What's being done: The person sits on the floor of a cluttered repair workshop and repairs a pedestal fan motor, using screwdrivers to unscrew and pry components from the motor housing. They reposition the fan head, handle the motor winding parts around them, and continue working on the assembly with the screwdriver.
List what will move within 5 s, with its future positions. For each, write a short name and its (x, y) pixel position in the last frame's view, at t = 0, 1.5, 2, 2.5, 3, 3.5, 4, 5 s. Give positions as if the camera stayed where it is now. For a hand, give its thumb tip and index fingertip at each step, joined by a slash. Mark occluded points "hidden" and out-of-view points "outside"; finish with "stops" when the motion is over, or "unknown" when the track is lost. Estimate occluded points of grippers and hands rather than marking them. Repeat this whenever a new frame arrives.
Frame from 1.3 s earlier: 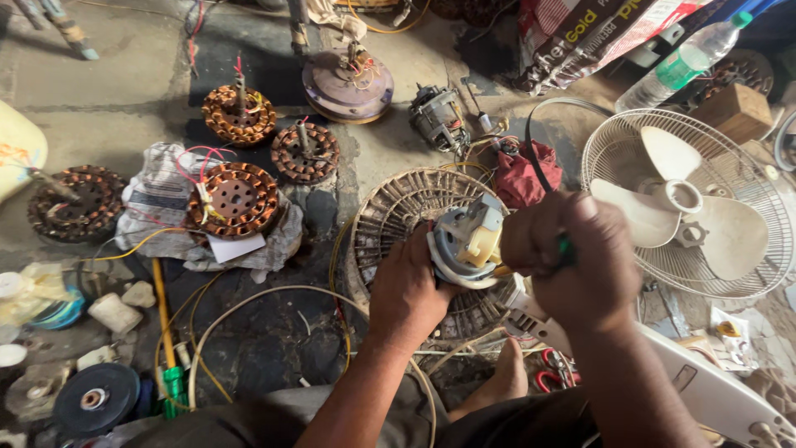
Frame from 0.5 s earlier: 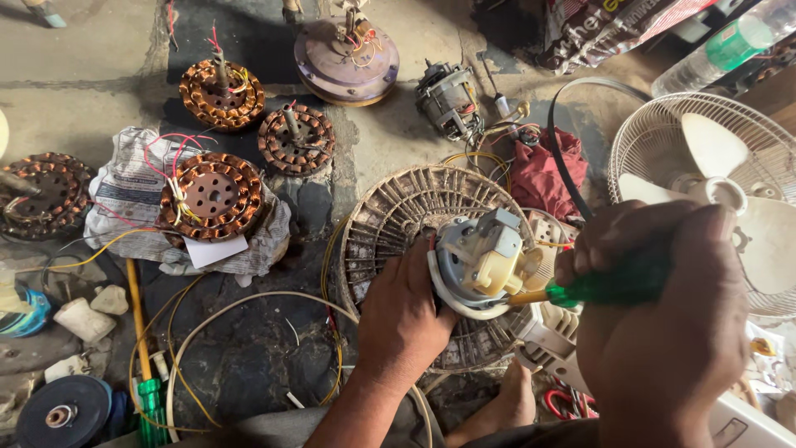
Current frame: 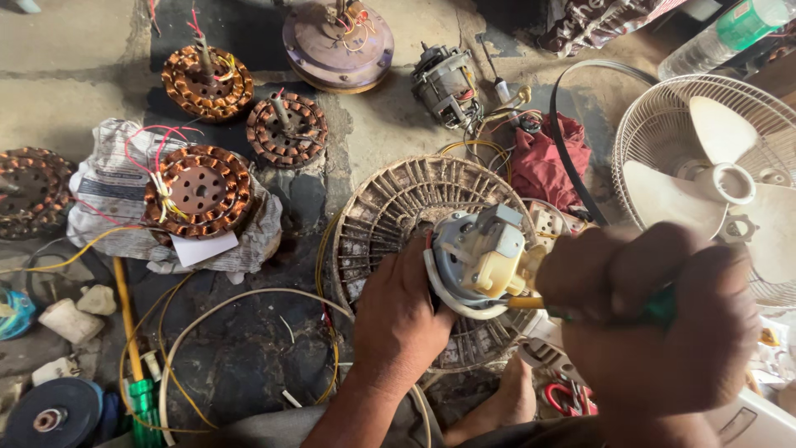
pedestal fan motor with white column: (480, 259) (477, 259) (471, 254) (470, 250) (516, 245) outside hidden outside
green-handled screwdriver with yellow shaft: (585, 306) (593, 307) (578, 286) (533, 272) (594, 274) outside hidden outside
left hand: (457, 290)/(427, 232) (463, 298)/(426, 230) (468, 301)/(424, 227) (463, 294)/(423, 222) (490, 291)/(467, 211) unknown
right hand: (722, 269)/(638, 311) (757, 242)/(621, 253) (697, 243)/(607, 240) (491, 305)/(523, 203) (534, 293)/(567, 225) outside unknown

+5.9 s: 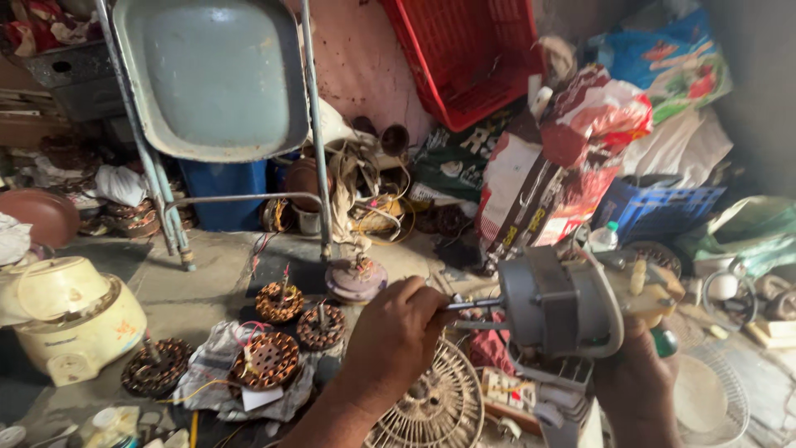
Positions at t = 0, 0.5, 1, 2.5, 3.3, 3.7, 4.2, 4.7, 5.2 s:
pedestal fan motor with white column: (562, 302) (562, 309) (508, 334) (414, 386) (418, 389) (418, 387) (417, 385) (428, 397) (426, 391)
green-handled screwdriver with yellow shaft: (662, 342) (663, 348) (589, 354) (445, 399) (446, 375) (437, 376) (427, 379) (424, 376) (421, 377)
left hand: (453, 311)/(442, 308) (461, 318)/(450, 316) (432, 361)/(428, 361) (397, 426)/(404, 397) (418, 428)/(411, 420) (425, 430)/(416, 421) (431, 421)/(419, 419) outside (433, 433)/(439, 432)
right hand: (628, 320)/(617, 293) (634, 328)/(621, 304) (545, 341)/(556, 321) (416, 400)/(439, 369) (475, 335)/(459, 347) (459, 336)/(444, 348) (453, 341)/(439, 359) (428, 344)/(428, 341) (406, 364)/(409, 341)

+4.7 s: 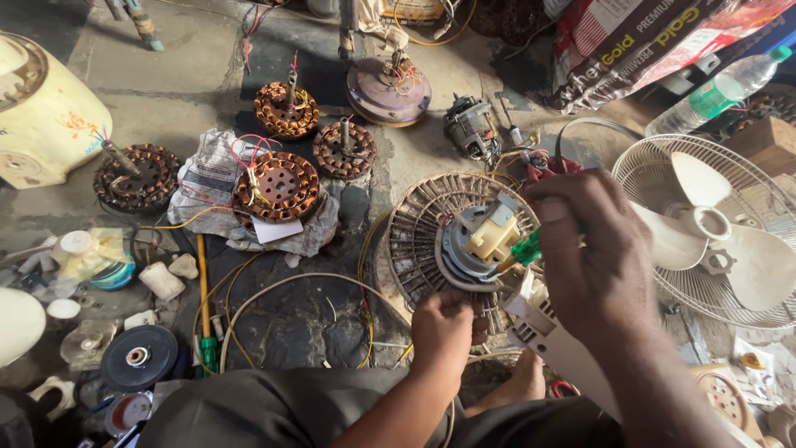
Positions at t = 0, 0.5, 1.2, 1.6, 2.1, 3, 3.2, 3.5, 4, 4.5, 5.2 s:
left hand: (468, 306)/(469, 298) (477, 280)/(483, 280) stops
right hand: (551, 204)/(540, 196) (511, 230)/(509, 192) (527, 238)/(519, 203) (536, 240)/(526, 200) (539, 251)/(528, 217) (529, 258)/(520, 211) (529, 256)/(523, 212) (528, 264)/(521, 226) (529, 267)/(509, 225) (535, 254)/(535, 230) (528, 263)/(509, 219)

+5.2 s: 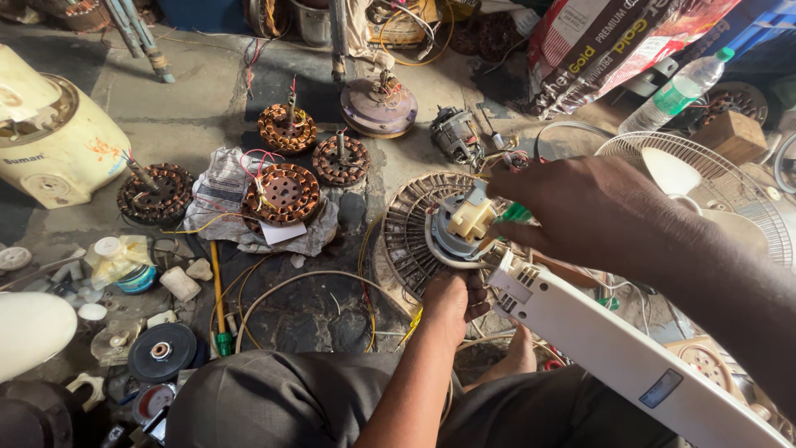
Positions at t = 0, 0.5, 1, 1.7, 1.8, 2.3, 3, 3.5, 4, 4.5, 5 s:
green-handled screwdriver with yellow shaft: (510, 218) (503, 229) (513, 221) (597, 223) (585, 267) (492, 341) (495, 361) (495, 373) (511, 378) (518, 359) (457, 191)
long metal screw: hidden hidden hidden hidden hidden hidden (457, 279) (456, 285) (384, 297) (331, 306) (289, 312)
left hand: (470, 265)/(475, 270) (468, 265)/(476, 268) (470, 260)/(475, 272) (456, 266)/(472, 269) (456, 264)/(472, 268) (458, 269)/(472, 268) (451, 282)/(466, 273) (449, 283)/(457, 272) (329, 267)/(316, 268) (318, 282)/(313, 282) (426, 261)/(429, 233)
right hand: (501, 233)/(484, 198) (508, 237)/(500, 210) (502, 238)/(496, 204) (638, 195)/(641, 153) (612, 215)/(604, 185) (468, 256)/(492, 256) (483, 279)/(480, 271) (478, 283)/(483, 281) (498, 305)/(493, 323) (532, 337)/(532, 311) (459, 187)/(468, 138)

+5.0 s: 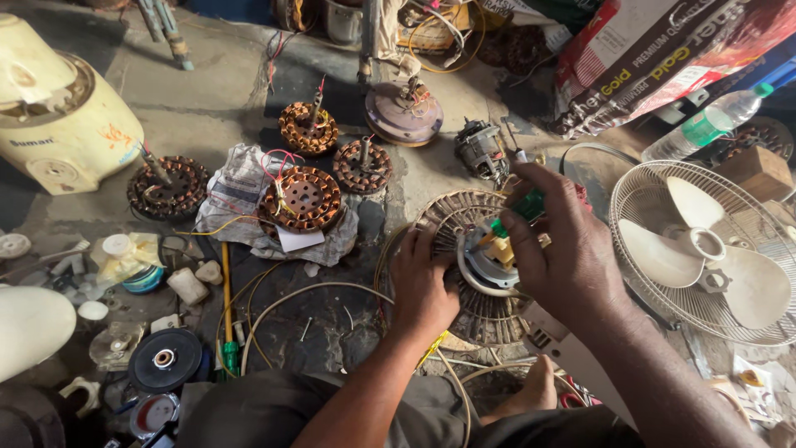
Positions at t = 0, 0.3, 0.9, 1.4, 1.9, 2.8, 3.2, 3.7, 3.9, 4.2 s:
green-handled screwdriver with yellow shaft: (505, 221) (507, 218) (507, 223) (496, 217) (496, 221) (492, 225) (490, 216) (489, 221) (502, 209) (494, 219)
left hand: (449, 282)/(454, 253) (458, 267)/(456, 255) stops
right hand: (508, 217)/(524, 166) (512, 213)/(532, 165) (517, 221)/(522, 181) (530, 142)/(517, 186) (519, 163)/(493, 205) (478, 193)/(484, 179) (473, 234)/(474, 201) (477, 231)/(474, 200) (477, 201)/(490, 186) (476, 227)/(490, 205)

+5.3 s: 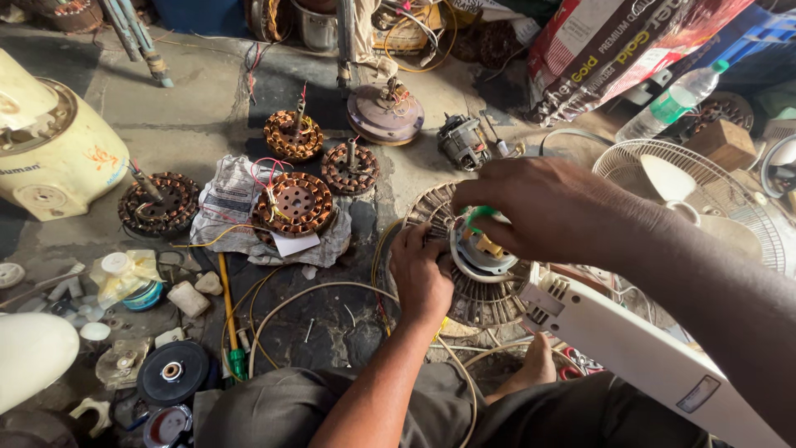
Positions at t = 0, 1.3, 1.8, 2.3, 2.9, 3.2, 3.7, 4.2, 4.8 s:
pedestal fan motor with white column: (484, 250) (484, 248) (486, 249) (487, 246) (490, 244) (491, 241) stops
green-handled screwdriver with yellow shaft: (478, 218) (482, 210) (476, 211) (482, 215) (493, 206) (555, 166) hidden hidden (530, 334)
left hand: (448, 260)/(445, 247) (449, 260)/(446, 248) (450, 260)/(448, 248) (451, 260)/(448, 248) (452, 259)/(450, 249) (451, 260)/(449, 249) (453, 254)/(451, 241) (449, 261)/(449, 243) (463, 255)/(461, 245)
right hand: (480, 229)/(463, 198) (480, 225)/(472, 195) (476, 225)/(461, 199) (483, 224)/(471, 204) (499, 201)/(481, 173) (577, 100)/(581, 80) (467, 259)/(461, 253) (477, 223)/(478, 214) (498, 257)/(496, 242)

